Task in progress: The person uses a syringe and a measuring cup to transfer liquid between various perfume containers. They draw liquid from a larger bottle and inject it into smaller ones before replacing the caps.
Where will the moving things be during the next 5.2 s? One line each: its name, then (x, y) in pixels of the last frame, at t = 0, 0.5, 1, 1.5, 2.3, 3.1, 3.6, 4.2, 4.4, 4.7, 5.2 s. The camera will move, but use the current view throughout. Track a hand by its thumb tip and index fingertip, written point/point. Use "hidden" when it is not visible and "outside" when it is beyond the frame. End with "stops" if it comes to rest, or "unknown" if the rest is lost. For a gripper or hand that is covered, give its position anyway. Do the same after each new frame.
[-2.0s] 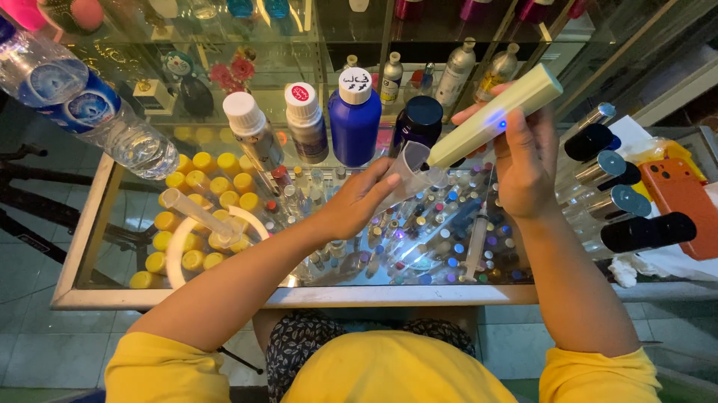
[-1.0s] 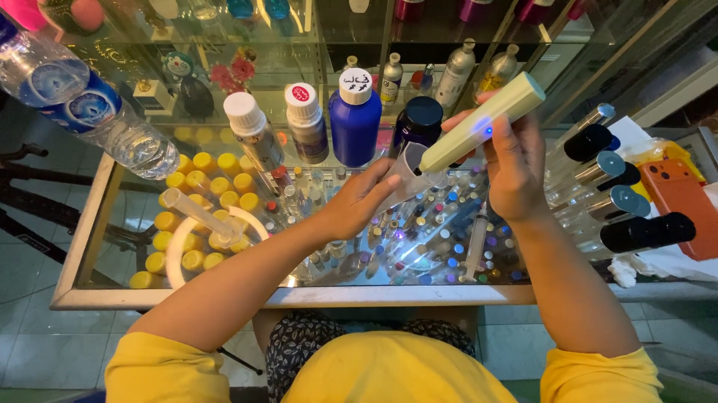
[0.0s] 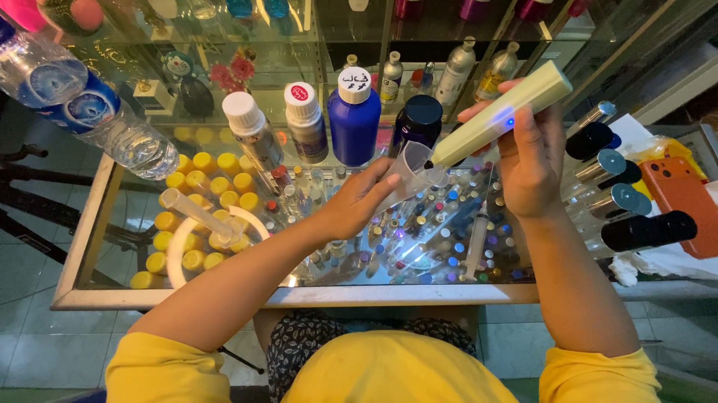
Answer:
pale green handheld electric mixer: (500, 115) (488, 120) (488, 121) (504, 115) (482, 125) (499, 119) (482, 125) (491, 123) (497, 120) (497, 122) (484, 126)
right hand: (522, 113)/(503, 92) (507, 119)/(489, 97) (508, 119)/(487, 98) (525, 115)/(507, 92) (502, 123)/(482, 101) (521, 117)/(502, 97) (502, 124)/(482, 103) (511, 121)/(492, 102) (518, 120)/(500, 100) (517, 120)/(499, 101) (506, 125)/(487, 105)

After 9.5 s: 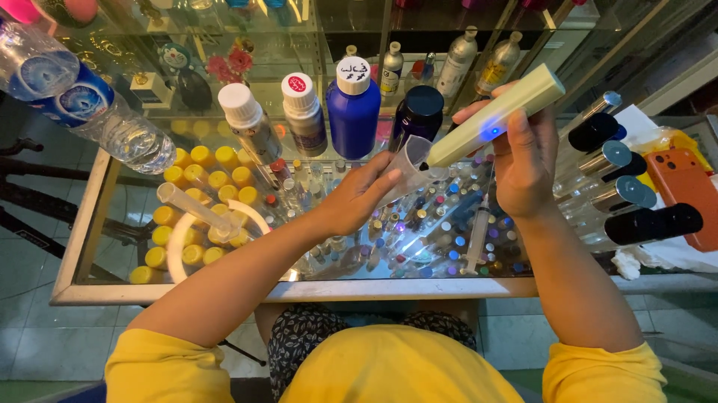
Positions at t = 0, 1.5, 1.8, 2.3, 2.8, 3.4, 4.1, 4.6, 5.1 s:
clear plastic measuring cup: (407, 171) (407, 171) (403, 168) (389, 164) (391, 165) (393, 165) (392, 166) (389, 164) (365, 143)
pale green handheld electric mixer: (495, 116) (502, 114) (533, 102) (571, 89) (568, 88) (574, 88) (572, 90) (643, 112) (693, 197)
left hand: (397, 172)/(410, 171) (396, 172)/(408, 176) (387, 168)/(408, 169) (373, 159)/(397, 176) (374, 159)/(398, 176) (374, 158)/(395, 179) (375, 160)/(399, 178) (393, 194)/(401, 156) (384, 171)/(381, 139)
right hand: (517, 115)/(496, 95) (526, 111)/(506, 91) (569, 100)/(542, 73) (622, 89)/(584, 62) (617, 85)/(581, 60) (625, 88)/(593, 61) (622, 88)/(591, 62) (691, 119)/(691, 74) (675, 272)/(703, 260)

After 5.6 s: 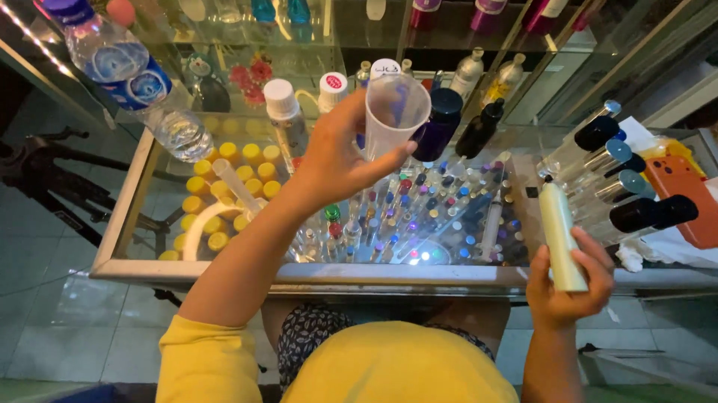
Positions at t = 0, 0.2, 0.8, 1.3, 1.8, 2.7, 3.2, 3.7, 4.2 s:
clear plastic measuring cup: (394, 116) (374, 133) (333, 146) (305, 139) (299, 131) (288, 143) stops
pale green handheld electric mixer: (560, 235) (551, 227) (532, 211) (531, 209) (536, 222) stops
blue bottle: (384, 108) (384, 108) (384, 108) (384, 108) (384, 108) (384, 123) (406, 160) (415, 170) (420, 171)
white cap with black writing: (385, 69) (385, 69) (385, 69) (385, 69) (385, 69) (387, 78) (421, 135) (429, 139) (439, 138)
left hand: (410, 152)/(397, 107) (396, 162)/(378, 105) (341, 170)/(324, 124) (309, 168)/(287, 127) (320, 156)/(284, 118) (413, 151)/(389, 101) (432, 184)/(403, 120) (433, 203)/(421, 140) (435, 205)/(426, 153)
right hand: (544, 249)/(579, 256) (534, 237)/(561, 237) (525, 229)/(539, 210) (522, 229)/(534, 207) (530, 227)/(539, 215) (389, 90)/(378, 60) (414, 145)/(406, 112) (421, 157)/(429, 137) (430, 157)/(424, 96)

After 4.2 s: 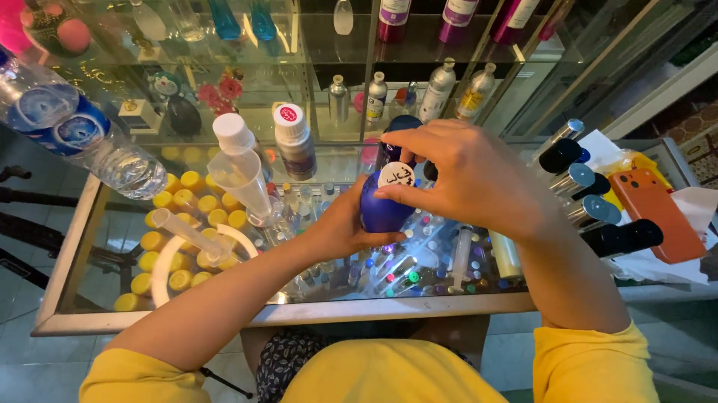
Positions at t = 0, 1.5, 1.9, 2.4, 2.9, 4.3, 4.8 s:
right hand: (388, 199)/(378, 137) (385, 202)/(378, 146) (395, 211)/(372, 163) (388, 201)/(376, 166) (379, 207)/(377, 147) (390, 205)/(365, 159) (390, 206)/(363, 160)

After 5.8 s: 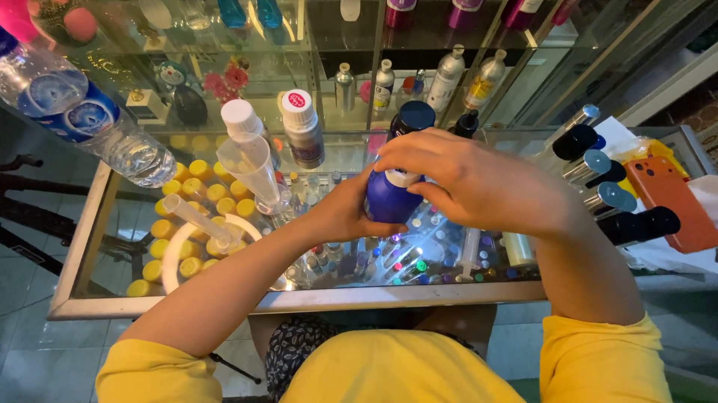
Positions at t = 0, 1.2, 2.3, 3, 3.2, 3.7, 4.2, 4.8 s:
blue bottle: (392, 197) (395, 194) (395, 192) (397, 194) (401, 192) stops
white cap with black writing: (402, 175) (454, 204) (437, 209) stops
clear plastic syringe: (470, 249) (470, 249) (485, 264) (519, 91) (473, 102) (456, 118) (448, 119) (450, 121)
left hand: (402, 233)/(403, 172) (404, 238)/(400, 172) (403, 234)/(401, 166) (405, 230)/(396, 170) (406, 227)/(398, 160) stops
right hand: (411, 198)/(375, 166) (435, 225)/(443, 177) (496, 276)/(470, 246) (512, 106)/(548, 47) (492, 98)/(483, 54) (486, 90)/(452, 97) (478, 97)/(447, 98) (490, 101)/(442, 92)

